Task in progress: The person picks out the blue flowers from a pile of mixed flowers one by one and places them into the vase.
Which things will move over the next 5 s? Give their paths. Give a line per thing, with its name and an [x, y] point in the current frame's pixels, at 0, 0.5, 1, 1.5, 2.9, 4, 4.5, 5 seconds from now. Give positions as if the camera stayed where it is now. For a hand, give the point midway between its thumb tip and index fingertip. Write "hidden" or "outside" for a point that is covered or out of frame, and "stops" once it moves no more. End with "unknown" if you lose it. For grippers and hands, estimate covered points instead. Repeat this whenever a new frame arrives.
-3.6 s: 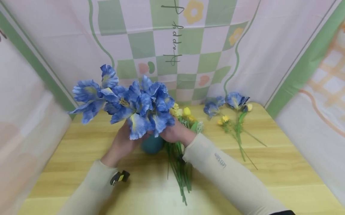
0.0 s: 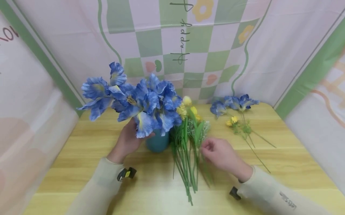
cream tulip: [187, 102] [183, 109] stops
small yellow sunflower: [232, 122] [232, 122] [232, 122] [232, 122] [231, 122] [224, 104] [193, 110] [193, 113]
right hand: [208, 149] [198, 157] [201, 154] [228, 143] [259, 156] [231, 145] [204, 148] [202, 152]

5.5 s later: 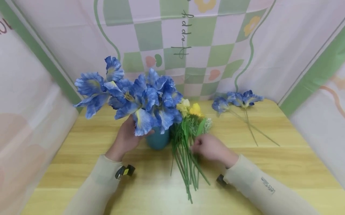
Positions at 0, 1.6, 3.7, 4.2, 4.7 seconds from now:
large open blue iris: [113, 96] [113, 96] [113, 96] [156, 90] [187, 86]
blue iris stem: [246, 99] [254, 76] [71, 119] [42, 98] [45, 97]
left hand: [156, 121] [158, 124] [126, 133] [103, 120] [108, 116]
right hand: [202, 149] [256, 124] [158, 120] unknown

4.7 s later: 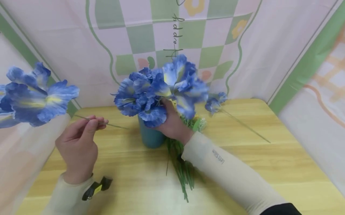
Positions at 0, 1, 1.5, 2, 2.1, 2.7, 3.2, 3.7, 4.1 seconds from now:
large open blue iris: [181, 87] [182, 88] [182, 88] [182, 88] [182, 88] [182, 88] [182, 88] [182, 79] [181, 73]
blue iris stem: [37, 100] hidden hidden [119, 107] [123, 104] [129, 102] [134, 105] [138, 107] [142, 108]
right hand: [160, 113] [160, 112] [164, 111] [161, 110] [163, 110] [160, 112] [162, 111] [160, 114] [169, 125]

